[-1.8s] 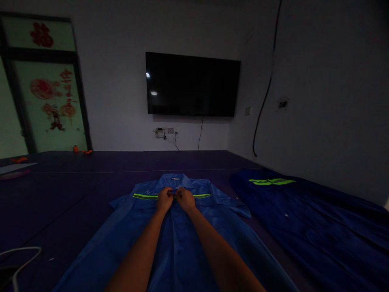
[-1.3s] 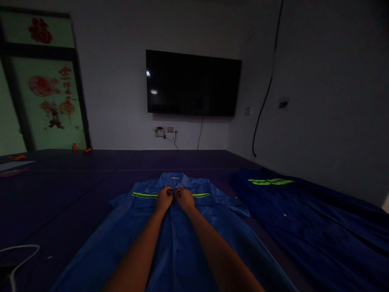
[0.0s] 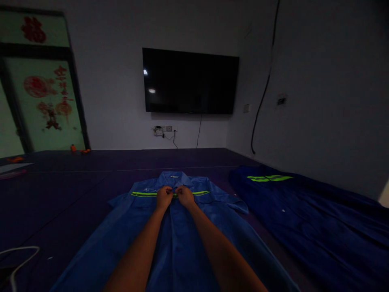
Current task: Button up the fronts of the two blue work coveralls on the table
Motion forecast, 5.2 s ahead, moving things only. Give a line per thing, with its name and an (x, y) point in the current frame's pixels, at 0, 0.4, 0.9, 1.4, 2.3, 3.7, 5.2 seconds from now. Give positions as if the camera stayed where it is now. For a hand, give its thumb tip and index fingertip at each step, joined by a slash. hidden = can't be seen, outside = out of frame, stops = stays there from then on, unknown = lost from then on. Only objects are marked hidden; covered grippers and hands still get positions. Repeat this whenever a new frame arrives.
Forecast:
left hand: (171, 193)/(173, 190) (171, 193)/(173, 190) (171, 193)/(173, 191) (172, 195)/(174, 190) (172, 195)/(175, 191) (170, 193)/(173, 191) (172, 219)/(178, 210)
right hand: (179, 194)/(175, 193) (178, 193)/(175, 192) (176, 192)/(174, 190) (178, 194)/(175, 193) (177, 192)/(176, 194) (176, 195)/(171, 192) (175, 215)/(176, 217)

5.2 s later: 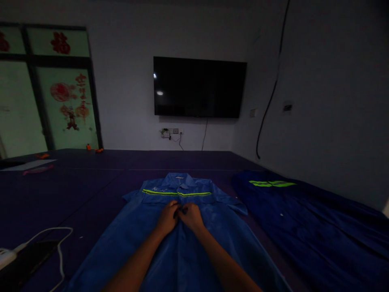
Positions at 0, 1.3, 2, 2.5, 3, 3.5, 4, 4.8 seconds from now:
left hand: (177, 215)/(183, 208) (178, 209)/(179, 210) (175, 209)/(179, 210) (174, 209)/(178, 210) (175, 210)/(178, 210) (176, 209)/(179, 210) (177, 207)/(177, 211) (176, 209)/(176, 212)
right hand: (180, 212)/(181, 214) (186, 205)/(184, 211) (181, 209)/(180, 211) stops

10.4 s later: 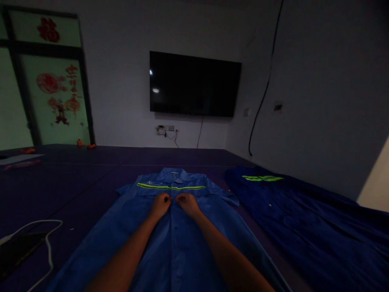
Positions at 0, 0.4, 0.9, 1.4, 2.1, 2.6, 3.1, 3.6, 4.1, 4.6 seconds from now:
light blue short-sleeved work shirt: (173, 226) (173, 235) stops
left hand: (171, 198)/(171, 203) (170, 203)/(170, 214) (168, 231)/(174, 226) (170, 233)/(177, 229) (174, 231)/(179, 228) (173, 229)/(176, 228) (173, 225)/(176, 227) (172, 224)/(175, 227) (172, 222)/(175, 223) (179, 222)/(177, 219)
right hand: (178, 200)/(175, 201) (178, 203)/(178, 203) (173, 230)/(177, 232) (173, 233)/(178, 232) (184, 227)/(181, 230) (182, 224)/(181, 229) (183, 221)/(178, 228) (180, 226)/(177, 226) stops

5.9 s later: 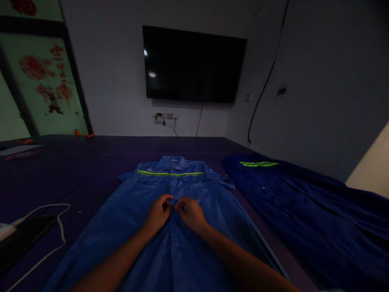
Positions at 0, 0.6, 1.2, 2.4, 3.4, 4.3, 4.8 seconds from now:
left hand: (171, 205)/(175, 199) (170, 206)/(175, 199) (172, 208)/(177, 199) (176, 210)/(177, 201) (174, 210)/(177, 201) (171, 204)/(176, 200) (172, 218)/(165, 226)
right hand: (177, 209)/(175, 209) (177, 207)/(175, 205) (178, 207)/(174, 207) (179, 206)/(176, 207) (178, 207)/(176, 208) (179, 206)/(175, 208) (172, 228)/(184, 233)

